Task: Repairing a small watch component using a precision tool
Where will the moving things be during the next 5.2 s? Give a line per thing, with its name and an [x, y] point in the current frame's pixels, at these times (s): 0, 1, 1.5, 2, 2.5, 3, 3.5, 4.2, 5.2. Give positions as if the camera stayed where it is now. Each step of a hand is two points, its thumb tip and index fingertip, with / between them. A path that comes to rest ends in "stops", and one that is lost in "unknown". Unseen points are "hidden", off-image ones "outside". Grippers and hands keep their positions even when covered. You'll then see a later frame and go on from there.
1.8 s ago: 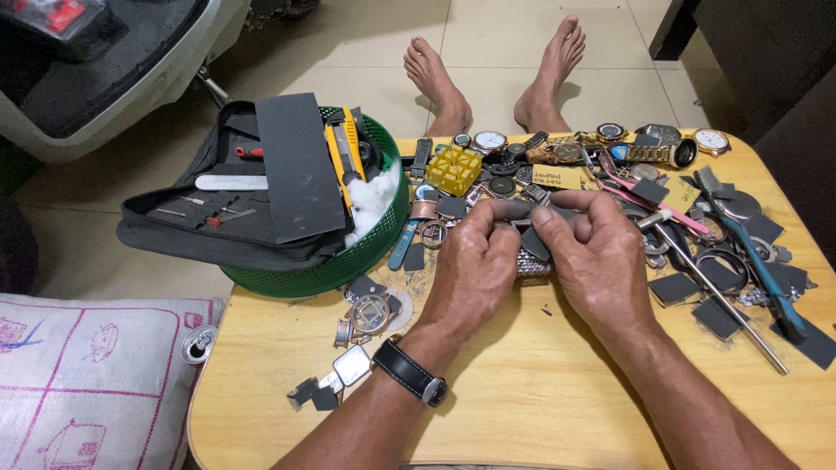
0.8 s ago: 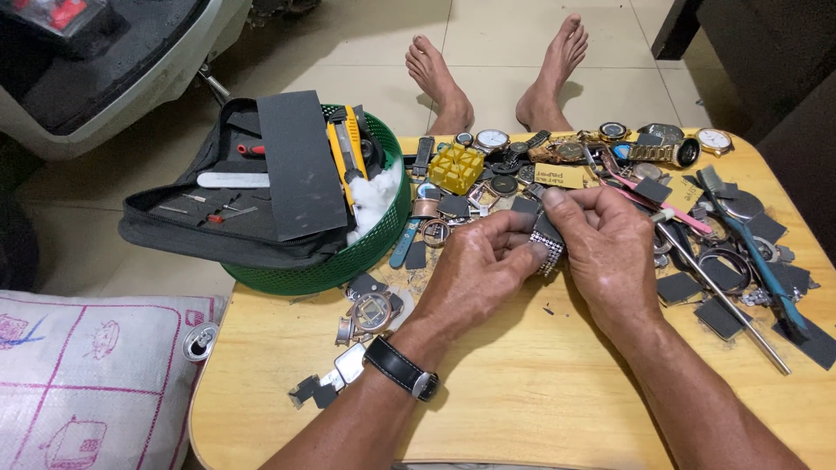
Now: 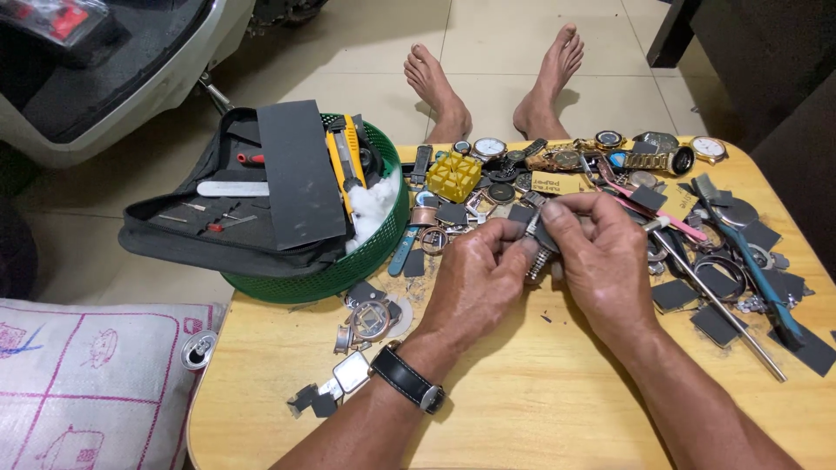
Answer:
silver metal-link watch: [539, 251] [546, 255] [536, 254] [537, 260] [526, 237] [517, 231] [526, 251] [525, 245] [531, 257]
small dark sandpaper piece: [546, 234] [561, 250] [564, 246] [560, 233] [547, 228] [528, 245] [535, 238] [536, 231] [531, 231]
left hand: [526, 250]/[537, 243] [532, 228]/[553, 247] [562, 265]/[537, 272] [550, 270]/[549, 273] [516, 230]/[537, 228] [497, 226]/[523, 231] [512, 240]/[534, 242] [513, 252]/[539, 246] [528, 252]/[540, 249]
right hand: [552, 206]/[555, 202] [553, 225]/[544, 211] [556, 222]/[556, 210] [574, 202]/[580, 187] [560, 204]/[577, 201] [533, 223]/[544, 204] [543, 212]/[547, 208] [546, 215]/[547, 213] [547, 222]/[546, 208]

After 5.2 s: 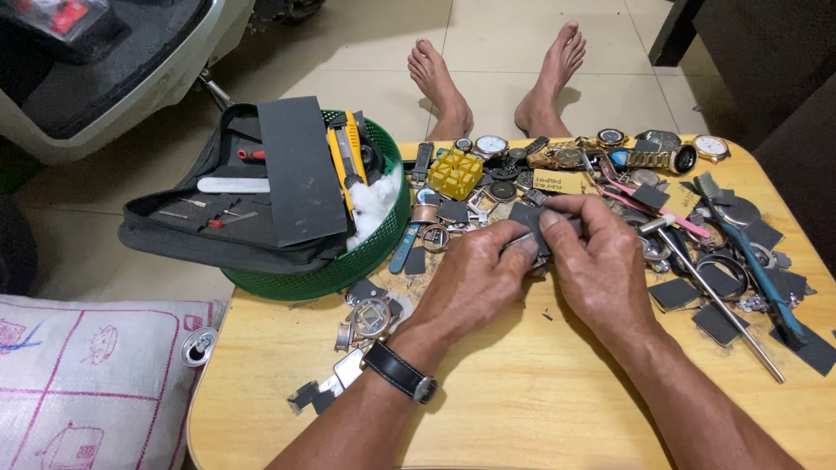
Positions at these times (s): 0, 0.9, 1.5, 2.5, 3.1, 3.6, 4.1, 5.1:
silver metal-link watch: [533, 255] [534, 255] [527, 246] [523, 248] [520, 227] [520, 245] [518, 235] [522, 234]
left hand: [530, 250]/[541, 247] [525, 251]/[544, 247] [523, 240]/[541, 240] [516, 234]/[534, 235] [512, 228]/[528, 228] [519, 231]/[537, 231] [511, 226]/[527, 227] [508, 225]/[526, 229]
right hand: [549, 220]/[548, 206] [552, 220]/[547, 207] [555, 212]/[552, 204] [541, 219]/[541, 206] [530, 229]/[529, 217] [548, 223]/[547, 209] [545, 220]/[545, 206] [562, 213]/[560, 203]

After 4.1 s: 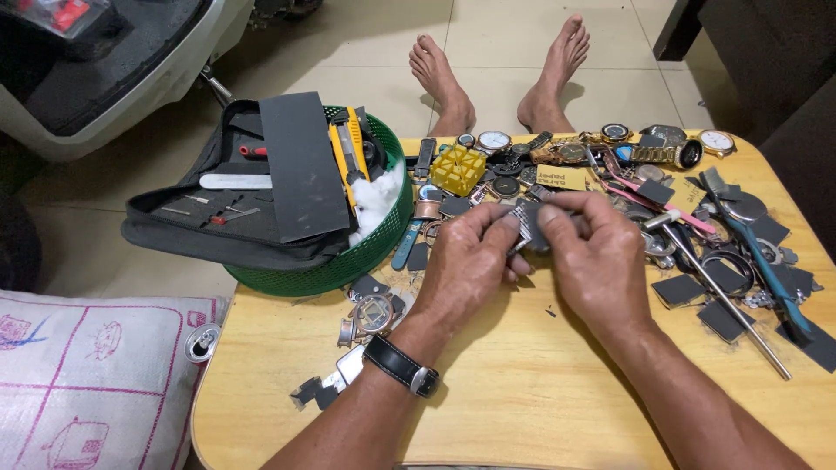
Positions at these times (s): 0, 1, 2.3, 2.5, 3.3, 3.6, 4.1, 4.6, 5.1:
silver metal-link watch: [520, 231] [524, 231] [525, 238] [521, 240] [527, 247] [525, 240] [513, 239] [513, 240] [510, 228]
small dark sandpaper piece: [534, 227] [541, 223] [537, 225] [533, 229] [535, 225] [533, 219] [517, 218] stops
left hand: [513, 222]/[529, 223] [510, 221]/[528, 225] [518, 229]/[536, 234] [513, 226]/[533, 233] [521, 231]/[540, 237] [515, 226]/[533, 233] [500, 220]/[519, 226] [505, 219]/[523, 227] [496, 217]/[516, 225]
right hand: [547, 216]/[547, 202] [564, 209]/[562, 199] [557, 211]/[555, 202] [553, 217]/[552, 206] [553, 210]/[551, 200] [536, 208]/[534, 195] [530, 197]/[527, 189] [530, 206]/[529, 198] [534, 205]/[532, 194]

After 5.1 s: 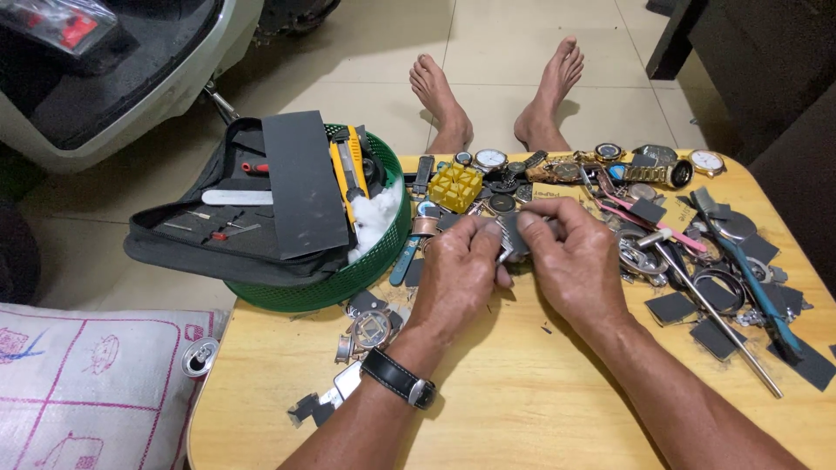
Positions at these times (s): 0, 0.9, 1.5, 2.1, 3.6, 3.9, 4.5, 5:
small dark sandpaper piece: [513, 232] [510, 243] [517, 237] [515, 234] [512, 238] [514, 250] stops

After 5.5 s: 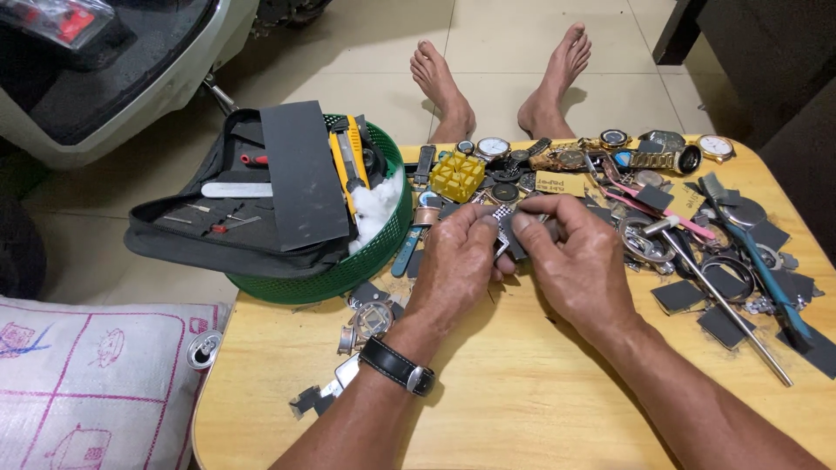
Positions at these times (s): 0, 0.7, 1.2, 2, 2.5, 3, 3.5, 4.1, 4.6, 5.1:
silver metal-link watch: [503, 227] [514, 235] [512, 233] [515, 241] [520, 240] [524, 217] [534, 215] [534, 214] [532, 213] [525, 219]
small dark sandpaper piece: [516, 239] [524, 225] [523, 222] [528, 226] [526, 224] [522, 244] [526, 228] [522, 232] stops
left hand: [488, 221]/[511, 221] [504, 235]/[525, 231] [494, 226]/[512, 229] [518, 238]/[526, 238] [507, 237]/[521, 233] [501, 229]/[519, 221] [512, 237]/[509, 206] [510, 226]/[513, 218] [509, 222]/[512, 223] [505, 222]/[512, 223]
right hand: [522, 220]/[525, 205] [528, 210]/[528, 198] [533, 204]/[534, 193] [537, 208]/[544, 195] [535, 219]/[548, 184] [523, 219]/[543, 181] [539, 201]/[559, 174] [536, 214]/[553, 178] [528, 215]/[550, 177] [532, 208]/[554, 179]

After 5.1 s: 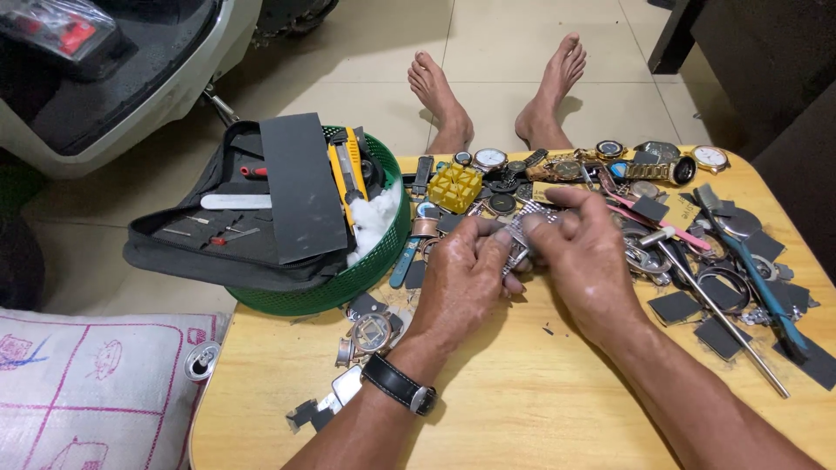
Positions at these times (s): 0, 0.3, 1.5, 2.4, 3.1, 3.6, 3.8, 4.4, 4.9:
silver metal-link watch: [522, 231] [535, 228] [527, 228] [531, 255] [534, 245] [532, 227] [525, 230] [529, 255] [524, 228]
small dark sandpaper piece: [523, 248] [526, 249] [525, 251] [526, 230] [527, 235] [530, 254] [532, 247] [527, 228] [526, 251]
left hand: [502, 234]/[509, 235] [511, 242]/[522, 242] [502, 239]/[512, 241] [516, 248]/[526, 247] [516, 246]/[523, 246] [502, 240]/[514, 241] [503, 240]/[513, 241] [517, 250]/[533, 249] [498, 241]/[515, 240]

